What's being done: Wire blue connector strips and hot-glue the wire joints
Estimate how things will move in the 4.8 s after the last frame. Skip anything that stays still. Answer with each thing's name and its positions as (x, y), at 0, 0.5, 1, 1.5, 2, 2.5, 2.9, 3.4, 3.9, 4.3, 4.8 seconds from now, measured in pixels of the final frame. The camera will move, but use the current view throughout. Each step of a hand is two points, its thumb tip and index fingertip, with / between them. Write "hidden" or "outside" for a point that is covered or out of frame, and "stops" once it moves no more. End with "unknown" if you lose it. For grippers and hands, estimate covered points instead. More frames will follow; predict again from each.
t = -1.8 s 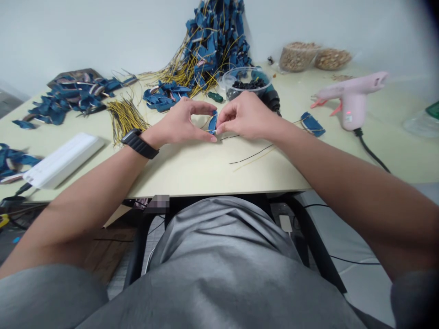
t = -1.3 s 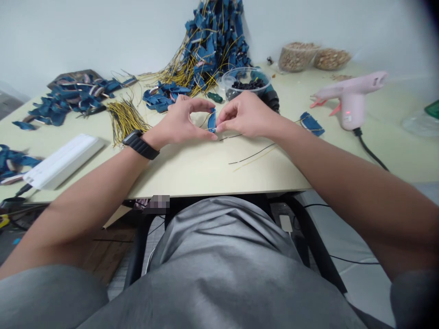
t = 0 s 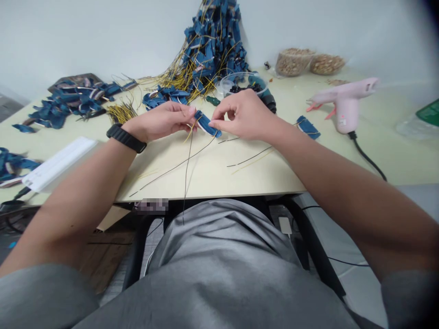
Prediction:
blue connector strip with yellow and black wires: (208, 125) (203, 129) (204, 129) (203, 126) (205, 125) (203, 120) stops
pink hot glue gun: (346, 99) (346, 99) (346, 99) (346, 99) (314, 97) (284, 96) (262, 95) (255, 104) stops
left hand: (200, 107)/(196, 126) (195, 121)/(207, 127) (196, 126)/(212, 125) (195, 125)/(210, 123) (195, 122)/(210, 123) (194, 106)/(210, 120) (193, 102)/(207, 123) (193, 99)/(206, 123) (193, 103)/(206, 124) stops
right hand: (210, 129)/(216, 130) (202, 129)/(210, 132) (219, 111)/(213, 109) (349, 120)/(389, 141) unknown

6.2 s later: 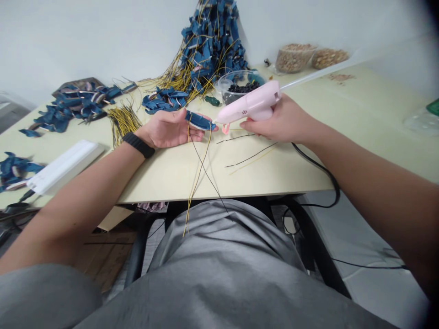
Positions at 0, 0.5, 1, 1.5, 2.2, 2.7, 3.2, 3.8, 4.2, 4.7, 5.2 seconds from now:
left hand: (191, 103)/(208, 123) (190, 103)/(208, 123) (190, 103)/(208, 122) (189, 104)/(209, 122) (191, 106)/(207, 123) (192, 109)/(207, 122) (191, 108)/(209, 123) (194, 111)/(208, 124) (195, 112)/(209, 124) (202, 114)/(212, 123) (203, 114)/(214, 122)
right hand: (241, 129)/(252, 121) (243, 127)/(251, 121) (244, 128)/(252, 121) (241, 128)/(251, 121) (243, 128)/(253, 120) (242, 130)/(251, 121) (238, 129)/(250, 122) (238, 129)/(251, 126) (237, 130)/(251, 126) (234, 133)/(248, 128) (230, 133)/(252, 128)

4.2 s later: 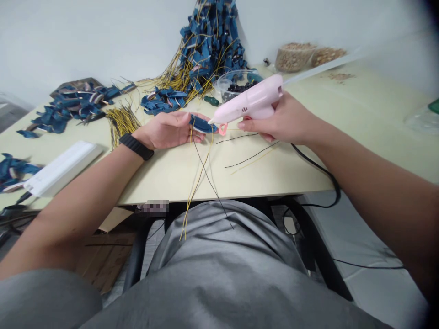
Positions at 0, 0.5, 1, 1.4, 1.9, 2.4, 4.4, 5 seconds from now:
blue connector strip with yellow and black wires: (201, 123) (205, 125) (205, 124) (206, 125) (208, 124) (207, 124) (199, 112) (181, 93)
pink hot glue gun: (254, 101) (251, 104) (252, 102) (253, 99) (257, 96) (253, 101) hidden (366, 78)
left hand: (194, 112)/(208, 124) (201, 114)/(211, 123) (202, 114)/(213, 122) (205, 117)/(213, 122) (200, 112)/(212, 123) (206, 113)/(216, 124) (185, 94)/(205, 113) (164, 75)/(192, 94)
right hand: (237, 130)/(250, 126) (233, 133)/(247, 128) (230, 133)/(252, 128) (232, 132)/(248, 126) (233, 129)/(253, 123) (227, 134)/(250, 129) unknown

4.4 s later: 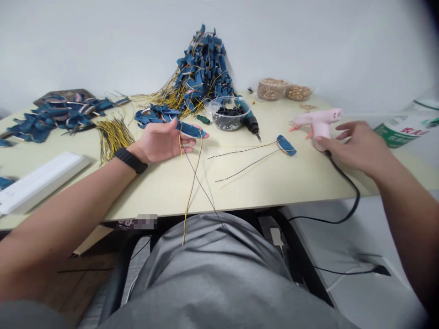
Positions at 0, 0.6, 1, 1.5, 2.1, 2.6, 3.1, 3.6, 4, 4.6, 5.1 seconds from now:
blue connector strip with yellow and black wires: (192, 131) (176, 114) (130, 76) (38, 23) (155, 99) (171, 108) (254, 123) (282, 147) stops
blue connector strip with yellow and black wires: (286, 145) (285, 144) (243, 129) (182, 35) hidden hidden hidden hidden hidden hidden hidden
left hand: (180, 115)/(198, 132) (162, 99)/(187, 115) (117, 57)/(158, 85) (33, 12)/(121, 46) (139, 76)/(174, 102) (158, 86)/(190, 111) (178, 108)/(172, 112) (179, 117)/(178, 118) (178, 119)/(179, 119) (178, 122)/(178, 123) (180, 139)/(167, 134)

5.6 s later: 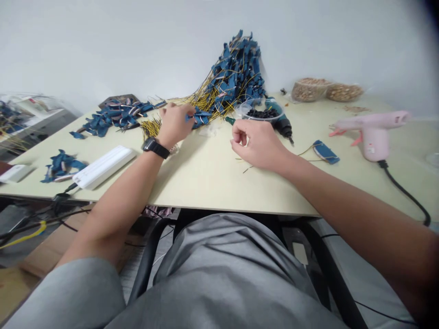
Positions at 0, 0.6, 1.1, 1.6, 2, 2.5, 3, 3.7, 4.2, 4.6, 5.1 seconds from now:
blue connector strip without wires: hidden hidden hidden hidden hidden hidden (221, 136) (224, 143) (224, 149) stops
left hand: (193, 124)/(196, 121) (187, 125)/(186, 127) (189, 127)/(185, 126) (188, 126)/(185, 126) (188, 124)/(186, 127) (186, 110)/(185, 114) (221, 130)/(219, 136) (217, 142)/(219, 144) (200, 126)/(202, 130) (170, 140)/(173, 140) (172, 138)/(173, 139)

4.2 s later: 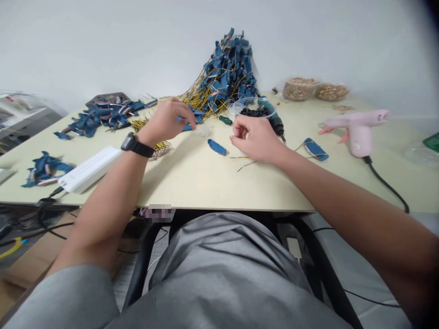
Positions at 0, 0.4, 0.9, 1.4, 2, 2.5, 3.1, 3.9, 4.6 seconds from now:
thin yellow and black wire pair: hidden hidden hidden (149, 101) hidden hidden (192, 154) (190, 162) (187, 154)
left hand: (193, 125)/(195, 129) (163, 140)/(166, 140) (165, 137)/(166, 138) (153, 96)/(150, 90) unknown
right hand: (236, 143)/(238, 137) (235, 143)/(238, 139) (233, 145)/(238, 139) (232, 144)/(237, 140) (234, 144)/(237, 140) (227, 141)/(230, 135) (223, 146)/(225, 152) (222, 160)/(229, 161) (220, 138)/(224, 139)

